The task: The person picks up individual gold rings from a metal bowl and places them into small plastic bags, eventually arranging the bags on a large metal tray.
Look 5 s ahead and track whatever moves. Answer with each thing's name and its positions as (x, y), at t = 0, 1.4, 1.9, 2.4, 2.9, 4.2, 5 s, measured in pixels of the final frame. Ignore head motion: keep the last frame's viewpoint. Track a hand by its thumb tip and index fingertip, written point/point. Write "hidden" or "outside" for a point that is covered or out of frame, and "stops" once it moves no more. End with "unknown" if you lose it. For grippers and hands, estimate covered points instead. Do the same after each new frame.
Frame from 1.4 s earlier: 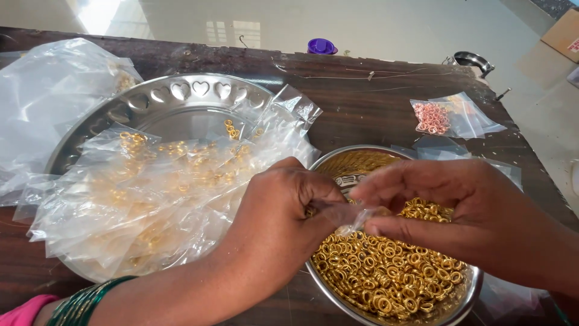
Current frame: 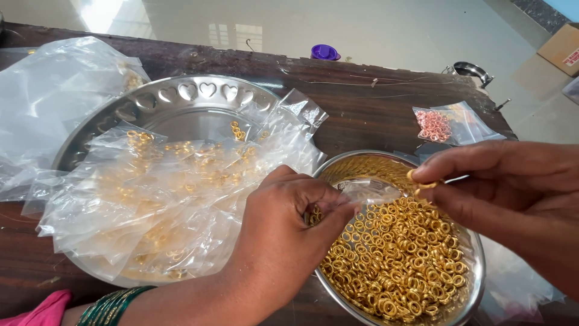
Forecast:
small clear plastic bag: (369, 196) (380, 203) (376, 200) (377, 202) (361, 186) (372, 201) (358, 213)
pinch of gold rings: (422, 181) (408, 182) (407, 183) (405, 177) hidden hidden hidden
left hand: (349, 210)/(341, 207) (362, 224)/(351, 217) (365, 224)/(350, 220) (365, 224)/(351, 219) (346, 198)/(341, 197) (350, 215)/(358, 203) (365, 237)/(364, 194)
right hand: (444, 194)/(425, 177) (428, 184)/(411, 171) (428, 187)/(412, 170) (427, 184)/(412, 167) (397, 244)/(390, 232) (405, 203)/(391, 182) (403, 217)/(400, 204)

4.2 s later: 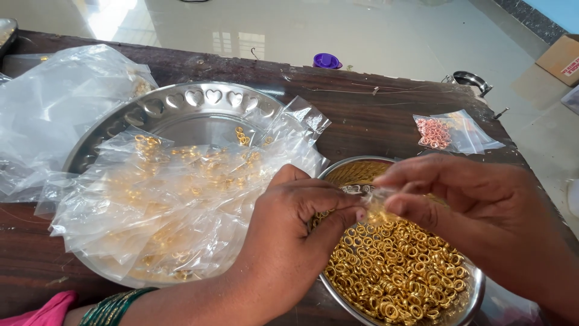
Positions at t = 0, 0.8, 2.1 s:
small clear plastic bag: (373, 205) (359, 217) hidden
left hand: (352, 218)/(359, 206) (366, 239)/(365, 197) (184, 168)/(192, 162)
right hand: (405, 207)/(391, 187) (403, 221)/(400, 209) (449, 186)/(444, 177)

